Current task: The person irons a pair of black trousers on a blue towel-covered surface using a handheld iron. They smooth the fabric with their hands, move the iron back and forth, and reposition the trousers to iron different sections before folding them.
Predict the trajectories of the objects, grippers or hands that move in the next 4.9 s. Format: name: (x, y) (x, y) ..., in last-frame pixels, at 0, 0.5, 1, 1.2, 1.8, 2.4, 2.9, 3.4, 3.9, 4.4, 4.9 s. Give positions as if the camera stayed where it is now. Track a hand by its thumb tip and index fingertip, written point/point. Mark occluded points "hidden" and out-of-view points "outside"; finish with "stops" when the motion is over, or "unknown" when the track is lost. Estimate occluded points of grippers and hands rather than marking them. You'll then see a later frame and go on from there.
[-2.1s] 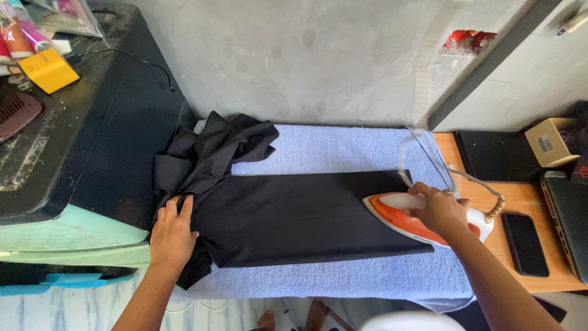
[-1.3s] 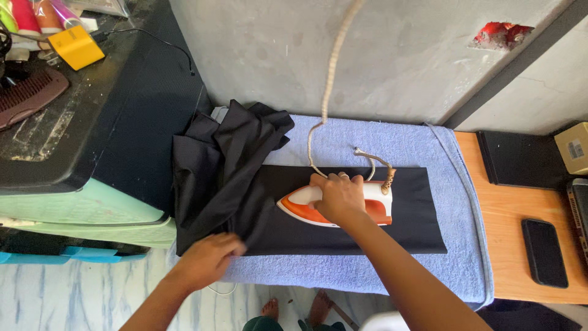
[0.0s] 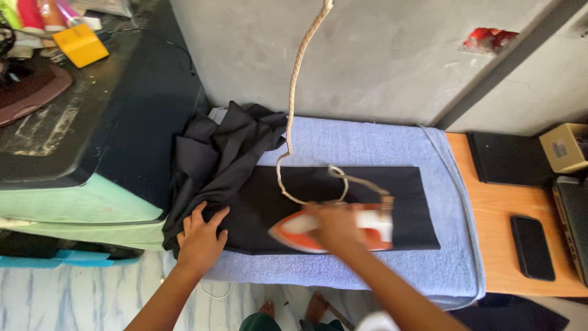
orange and white iron: (333, 228) (443, 225) (309, 223) (367, 206) (377, 212) (296, 221) (352, 215) (394, 210) (282, 219) (428, 227) (353, 228)
black trousers: (257, 198) (280, 199) (266, 190) (274, 198) (274, 202) (256, 190) (264, 200) (271, 200) (252, 189) (269, 199) (262, 208)
left hand: (225, 235)/(226, 210) (227, 244)/(220, 211) (223, 245)/(219, 212) (221, 247)/(218, 212) (220, 250)/(214, 212) (218, 246)/(209, 210) (215, 247)/(206, 211) (218, 246)/(204, 209) (211, 249)/(199, 208) (213, 248)/(202, 209) (210, 238)/(204, 221)
right hand: (311, 234)/(307, 210) (426, 226)/(431, 205) (299, 226)/(291, 211) (352, 199)/(357, 177) (364, 211)/(366, 185) (290, 213)/(280, 203) (335, 221)/(334, 199) (377, 209)/(380, 186) (254, 229)/(256, 208) (411, 230)/(411, 203) (347, 226)/(348, 207)

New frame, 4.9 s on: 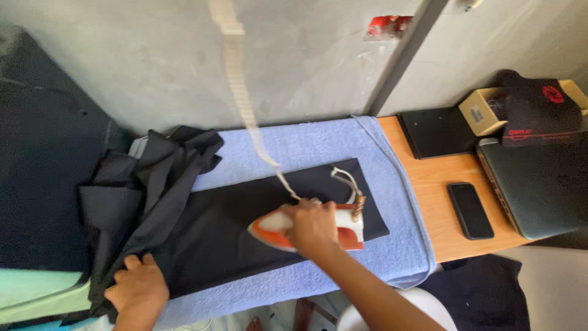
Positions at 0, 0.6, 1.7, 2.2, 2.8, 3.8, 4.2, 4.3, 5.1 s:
orange and white iron: (308, 227) (416, 200) (525, 196) (409, 173) (325, 173) (318, 175) (318, 175) (318, 175) (415, 113)
black trousers: (207, 230) (214, 228) (262, 208) (244, 205) (243, 205) (243, 205) (239, 201) (281, 192) (281, 192)
left hand: (153, 275)/(145, 258) (367, 261)/(358, 230) (283, 160)/(276, 151) (214, 211)/(207, 199) (162, 225)/(145, 203) (214, 228)/(201, 208) (209, 228)/(196, 207) (212, 226)/(197, 204) (295, 153)/(306, 152)
right hand: (289, 231)/(288, 211) (407, 165)/(426, 164) (522, 160)/(551, 153) (403, 159)/(403, 137) (310, 176)/(304, 153) (387, 169)/(395, 147) (390, 119)/(391, 107) (383, 109)/(387, 86) (421, 106)/(437, 83)

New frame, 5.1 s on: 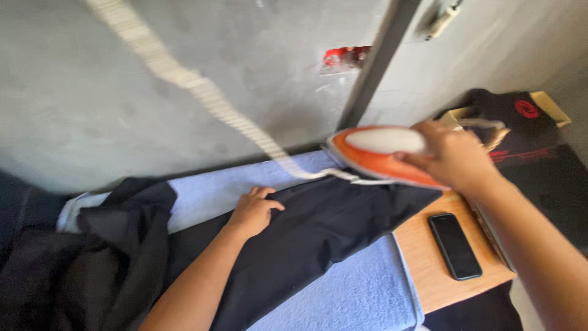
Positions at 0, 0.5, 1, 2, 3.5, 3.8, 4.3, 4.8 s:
orange and white iron: (395, 156) (407, 174) (384, 185) (329, 202) (245, 275) (299, 230) (218, 313) (307, 236)
black trousers: (243, 267) (243, 267) (243, 267) (243, 267) (179, 289) (194, 300) (176, 287) (216, 280)
left hand: (269, 212)/(282, 209) (312, 219)/(310, 181) (306, 156)/(317, 165) (352, 327)/(349, 304) (115, 309)/(104, 280) outside outside outside
right hand: (400, 159)/(414, 131) (419, 168)/(435, 154) (407, 192)/(414, 175) (323, 210)/(319, 191) (214, 311)/(213, 279) (275, 250)/(276, 227) outside (288, 261)/(288, 236)

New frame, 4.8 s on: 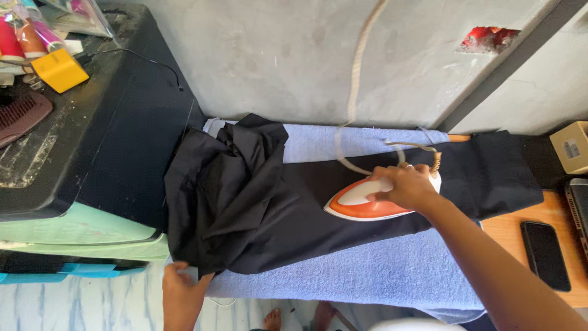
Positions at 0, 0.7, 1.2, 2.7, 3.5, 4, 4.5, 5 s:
orange and white iron: (379, 196) (318, 216) (398, 196) (496, 172) (560, 257) (564, 270) (536, 295) (536, 295)
black trousers: (294, 207) (272, 199) (299, 207) (290, 203) (302, 198) (298, 205) (299, 206) (289, 221)
left hand: (208, 277)/(184, 267) (192, 265)/(186, 261) (201, 264)/(194, 253) (283, 179)/(263, 161) (224, 166)/(228, 160) (252, 166)/(259, 173) (270, 196)/(269, 188) (181, 165)/(194, 155)
right hand: (370, 201)/(372, 183) (300, 232)/(300, 211) (386, 205)/(390, 185) (487, 171)/(500, 157) (519, 275)/(537, 269) (504, 272)/(521, 262) (499, 294)/(509, 287) (363, 247)/(357, 218)

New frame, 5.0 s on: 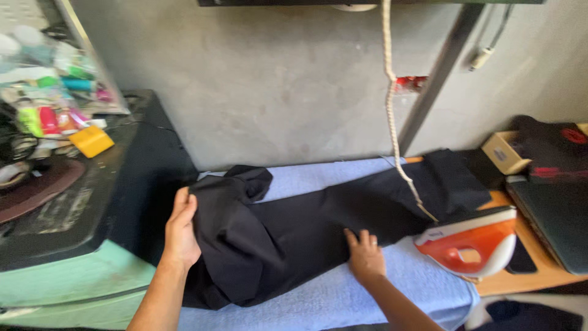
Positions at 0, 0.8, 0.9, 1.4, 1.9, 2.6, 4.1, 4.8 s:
black trousers: (285, 234) (244, 270) (249, 266) (253, 253) (266, 260) (286, 304) (255, 295) (269, 239)
left hand: (193, 195)/(202, 187) (244, 192)/(250, 186) (266, 206)/(271, 199) outside/(302, 298) outside/(278, 328) outside/(168, 284) (112, 323)/(119, 327) (184, 229)/(179, 235)
right hand: (355, 253)/(345, 228) (292, 229)/(293, 202) (285, 235)/(276, 192) (324, 171)/(326, 171) (350, 179)/(343, 179) (391, 193)/(390, 193) (380, 223)/(379, 204) (397, 162)/(401, 160)

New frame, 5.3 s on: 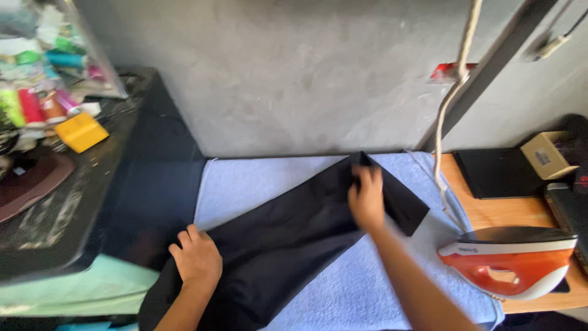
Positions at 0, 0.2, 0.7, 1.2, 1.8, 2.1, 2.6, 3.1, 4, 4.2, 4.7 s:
orange and white iron: (508, 262) (508, 262) (508, 262) (508, 262) (508, 262) (508, 262) (508, 262) (508, 262) (372, 218) (327, 222) (383, 191)
black trousers: (276, 248) (279, 246) (283, 245) (272, 230) (279, 214) (285, 214) (314, 225) (331, 240) stops
left hand: (208, 246)/(197, 237) (239, 229)/(225, 217) (204, 213)/(193, 213) (182, 213)/(179, 212) (187, 216)/(176, 211) (256, 239)/(250, 232) (312, 289)/(309, 284) (289, 252)/(277, 227) (276, 265)/(264, 244) (280, 269)/(254, 244) (264, 286)/(231, 253)
right hand: (355, 187)/(356, 170) (346, 239)/(352, 261) (308, 302)/(310, 310) (391, 204)/(393, 194) (387, 183)/(386, 165) (379, 197)/(380, 191) (395, 204)/(399, 206) (457, 291)/(491, 301) (375, 230)/(369, 198) (316, 232)/(317, 208) (367, 190)/(368, 170)

